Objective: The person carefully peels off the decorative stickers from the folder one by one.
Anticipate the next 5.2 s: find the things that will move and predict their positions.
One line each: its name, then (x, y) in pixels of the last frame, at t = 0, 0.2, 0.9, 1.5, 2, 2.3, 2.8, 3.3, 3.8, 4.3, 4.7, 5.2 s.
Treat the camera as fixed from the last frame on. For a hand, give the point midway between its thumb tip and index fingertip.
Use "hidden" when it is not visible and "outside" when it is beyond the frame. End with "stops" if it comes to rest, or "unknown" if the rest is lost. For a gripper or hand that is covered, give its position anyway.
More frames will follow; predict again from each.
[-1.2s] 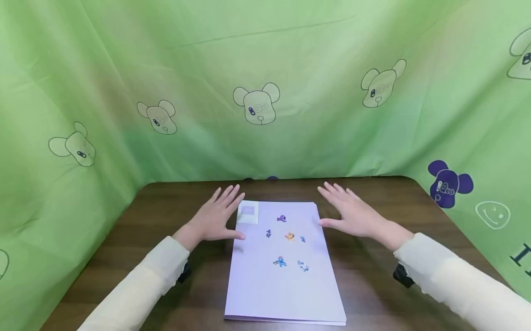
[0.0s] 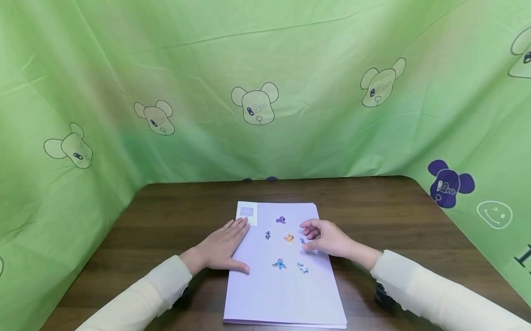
small blue sticker: (302, 241) (302, 241) (302, 241) (303, 241) (303, 240) (304, 240) (304, 239) (304, 239) (303, 238) (304, 236) (306, 234) (310, 230)
right hand: (315, 238) (315, 240) (315, 243) (316, 243) (315, 242) (315, 243) (317, 240) (318, 240) (318, 238) (318, 236) (319, 232) (325, 227)

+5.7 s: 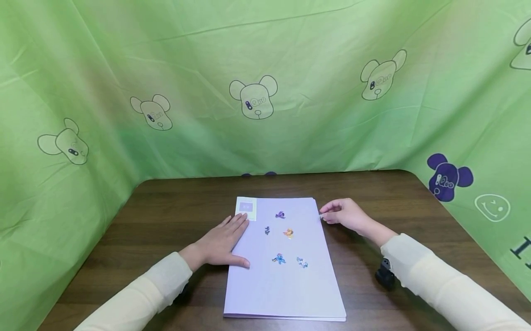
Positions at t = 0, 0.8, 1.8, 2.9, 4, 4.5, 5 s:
small blue sticker: (321, 216) (336, 198) (335, 196) (335, 196) hidden hidden (336, 198)
right hand: (335, 215) (351, 196) (350, 196) (350, 197) (340, 196) (325, 208) (310, 221)

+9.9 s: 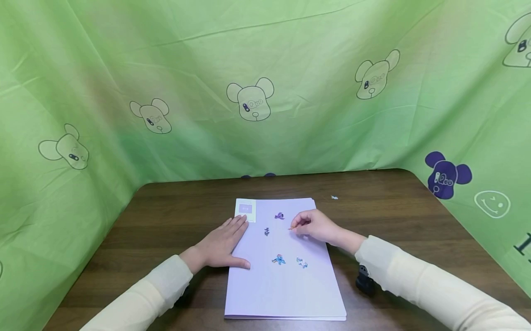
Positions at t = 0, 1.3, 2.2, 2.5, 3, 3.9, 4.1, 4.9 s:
orange cartoon sticker: (293, 229) (316, 214) (341, 196) (346, 193) stops
right hand: (307, 230) (329, 212) (355, 195) (360, 192) (361, 194) stops

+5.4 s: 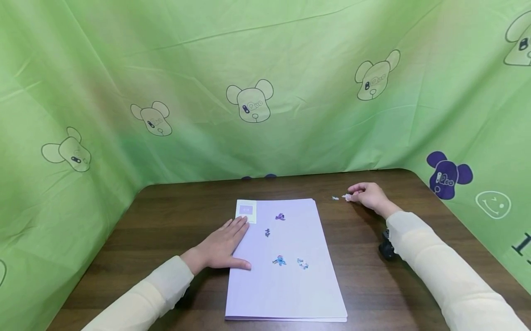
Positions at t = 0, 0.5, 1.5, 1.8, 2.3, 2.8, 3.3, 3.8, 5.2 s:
right hand: (362, 194) (351, 191) (307, 210) (299, 213) (296, 217) stops

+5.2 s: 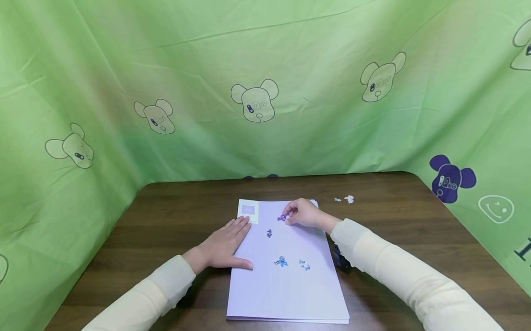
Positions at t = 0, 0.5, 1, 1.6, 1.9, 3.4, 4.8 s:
purple cartoon sticker: (282, 218) (282, 218) (281, 217) (281, 213) (282, 213) (300, 217) (352, 193)
right hand: (299, 219) (299, 220) (299, 218) (300, 214) (301, 213) (317, 210) (369, 195)

